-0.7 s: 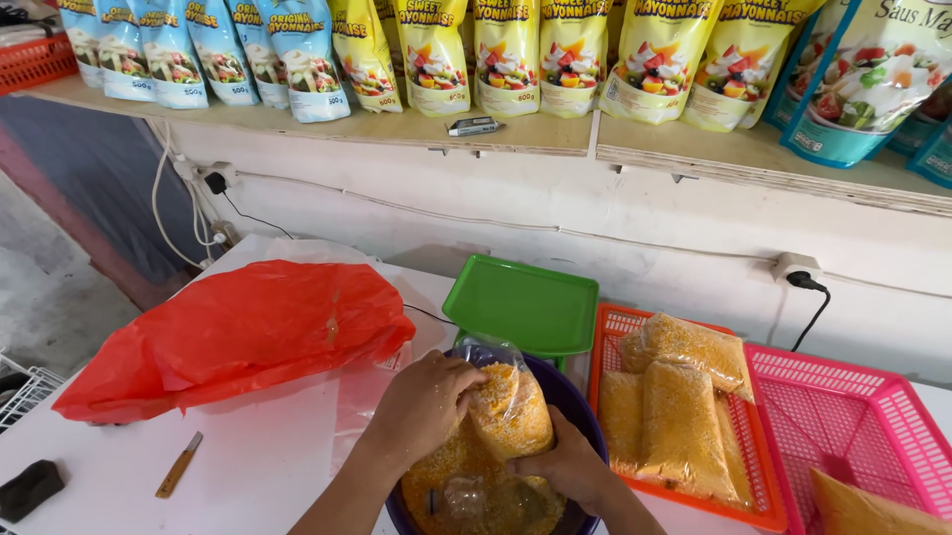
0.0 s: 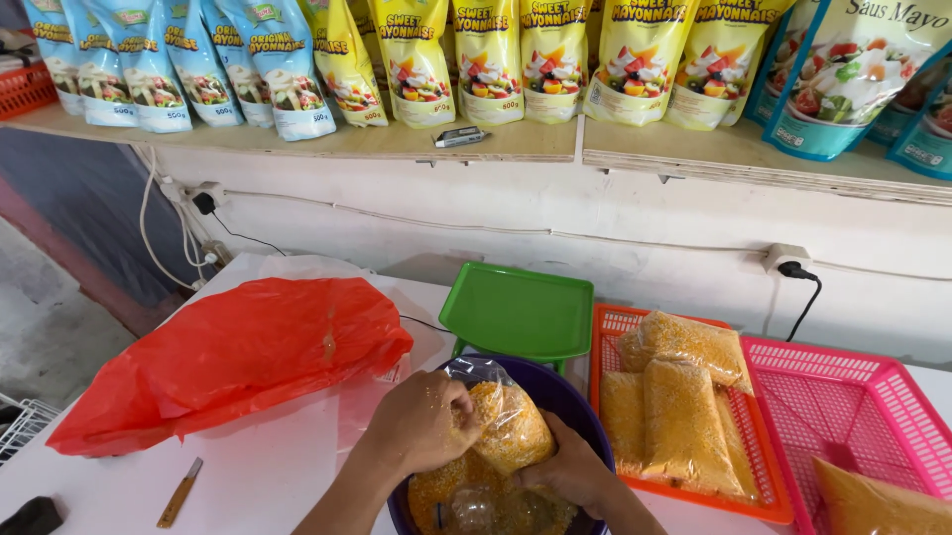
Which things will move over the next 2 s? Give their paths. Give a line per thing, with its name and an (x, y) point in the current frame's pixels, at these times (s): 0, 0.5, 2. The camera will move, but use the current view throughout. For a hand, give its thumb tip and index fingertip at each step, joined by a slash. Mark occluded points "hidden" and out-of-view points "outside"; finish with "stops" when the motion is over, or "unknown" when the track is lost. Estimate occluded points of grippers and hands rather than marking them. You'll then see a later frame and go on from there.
left hand: (468, 426)/(461, 427) (467, 396)/(465, 396) (483, 390)/(481, 392)

